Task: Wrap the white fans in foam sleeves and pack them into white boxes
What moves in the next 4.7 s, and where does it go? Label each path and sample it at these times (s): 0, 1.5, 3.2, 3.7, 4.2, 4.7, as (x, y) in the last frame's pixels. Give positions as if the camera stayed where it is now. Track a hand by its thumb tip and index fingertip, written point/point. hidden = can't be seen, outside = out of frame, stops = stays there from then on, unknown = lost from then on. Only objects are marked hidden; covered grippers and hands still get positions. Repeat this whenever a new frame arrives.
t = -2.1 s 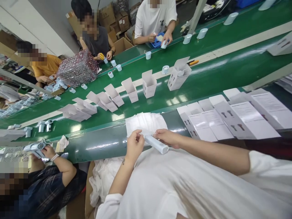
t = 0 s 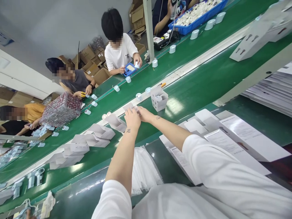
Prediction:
white product box: (131, 109) (140, 115) stops
white product box: (116, 123) (116, 123) (129, 121) (154, 133) (171, 155) hidden
white product box: (103, 132) (137, 143) hidden (171, 177) hidden hidden
pair of white product boxes: (91, 141) (91, 141) (97, 136) (88, 138) (94, 163) (89, 185)
left hand: (137, 115)/(134, 112) (117, 148)/(118, 150) (93, 139)/(93, 139) (84, 142)/(84, 142) (86, 162)/(87, 161) (90, 185)/(84, 182)
right hand: (137, 117)/(133, 109) (149, 153)/(145, 126) (118, 133)/(122, 128) (137, 145)/(144, 137) (155, 158)/(159, 149) (112, 186)/(108, 176)

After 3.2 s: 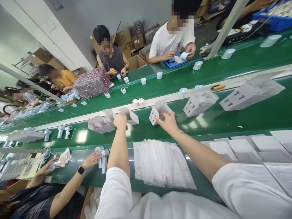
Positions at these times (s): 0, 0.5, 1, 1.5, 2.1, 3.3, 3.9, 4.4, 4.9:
white handheld fan: (104, 159) hidden hidden hidden (101, 158) (161, 193) (170, 198) (175, 193) (149, 159)
white foam sleeve: hidden hidden hidden hidden hidden hidden (141, 177) (167, 188) (148, 161)
white product box: (159, 113) (194, 136) (211, 172) hidden hidden hidden hidden hidden hidden
pair of white product boxes: (123, 116) (117, 115) (125, 139) (112, 156) stops
left hand: (123, 116)/(122, 117) (116, 116)/(115, 116) (121, 134)/(121, 134) (114, 157)/(108, 151) (108, 169)/(105, 169) (146, 183)/(148, 182) (149, 187)/(152, 189) (159, 181)/(157, 184) (153, 173)/(142, 150)
right hand: (156, 118)/(159, 116) (190, 137)/(197, 132) (195, 159)/(202, 152) (141, 166)/(136, 156) (137, 195)/(135, 193) (162, 199)/(153, 184) (162, 190)/(161, 182) (173, 184)/(176, 184) (150, 151)/(153, 154)

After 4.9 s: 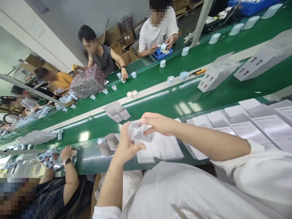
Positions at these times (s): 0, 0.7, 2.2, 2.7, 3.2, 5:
white handheld fan: (139, 131) (113, 106) hidden hidden hidden hidden
white foam sleeve: (138, 132) (112, 106) hidden hidden hidden hidden
white handheld fan: (100, 142) (100, 142) (100, 142) (100, 142) (96, 151) (165, 165)
white product box: (121, 111) (126, 109) (175, 89) (220, 76) stops
left hand: (142, 139)/(133, 126) (107, 103)/(104, 106) unknown
right hand: (139, 124)/(141, 126) (124, 104)/(123, 106) (181, 91)/(179, 81) unknown

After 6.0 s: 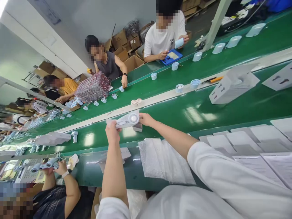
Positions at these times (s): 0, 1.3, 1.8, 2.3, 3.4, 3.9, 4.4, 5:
pair of white product boxes: (115, 158) (115, 158) (115, 158) (115, 158) (113, 157) (124, 151) (126, 153) (131, 155)
white product box: (138, 126) (159, 108) (184, 100) (178, 113) stops
left hand: (116, 121)/(115, 122) (144, 151)/(143, 146) (130, 171)/(129, 171) unknown
right hand: (138, 119)/(136, 117) (159, 118)/(156, 106) (181, 111)/(183, 97) (145, 164)/(142, 159) (158, 174)/(153, 160) (141, 164)/(138, 140) unknown

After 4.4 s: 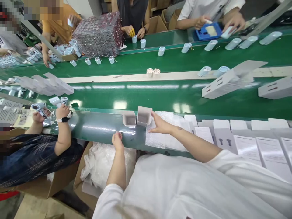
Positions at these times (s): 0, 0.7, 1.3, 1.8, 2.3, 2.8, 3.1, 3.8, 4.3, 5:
pair of white product boxes: (132, 117) (139, 119) stops
white foam sleeve: hidden hidden (115, 155) (134, 158) (131, 176) (128, 177) (127, 171) (125, 184) (146, 185) (148, 183)
white foam sleeve: hidden hidden hidden hidden hidden hidden hidden (107, 174) (126, 168) (126, 162)
left hand: (117, 131)/(119, 133) (116, 160)/(113, 164) (115, 160)/(112, 159) (136, 174)/(136, 176) (130, 180)/(125, 175) (118, 174)/(117, 177) (92, 165)/(90, 167) (110, 177)/(110, 173) (106, 179)/(108, 181) (109, 178)/(109, 181)

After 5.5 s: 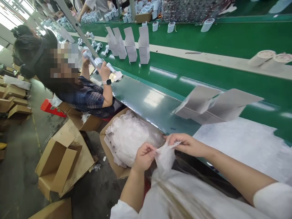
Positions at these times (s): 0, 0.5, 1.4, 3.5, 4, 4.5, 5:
white foam sleeve: (164, 161) (155, 153) (218, 181) (203, 148) outside (230, 135) hidden
white foam sleeve: hidden (118, 121) (188, 146) (173, 132) (236, 135) (249, 130) outside
left hand: (153, 150)/(152, 149) (120, 120)/(119, 122) (180, 152)/(173, 142) (163, 137)/(163, 138) (238, 124)/(226, 121) (256, 123)/(235, 115) (270, 135)/(259, 135)
right hand: (172, 147)/(171, 150) (159, 150)/(158, 151) (232, 174)/(219, 171) (227, 133)/(221, 125) outside (243, 121)/(256, 114) outside

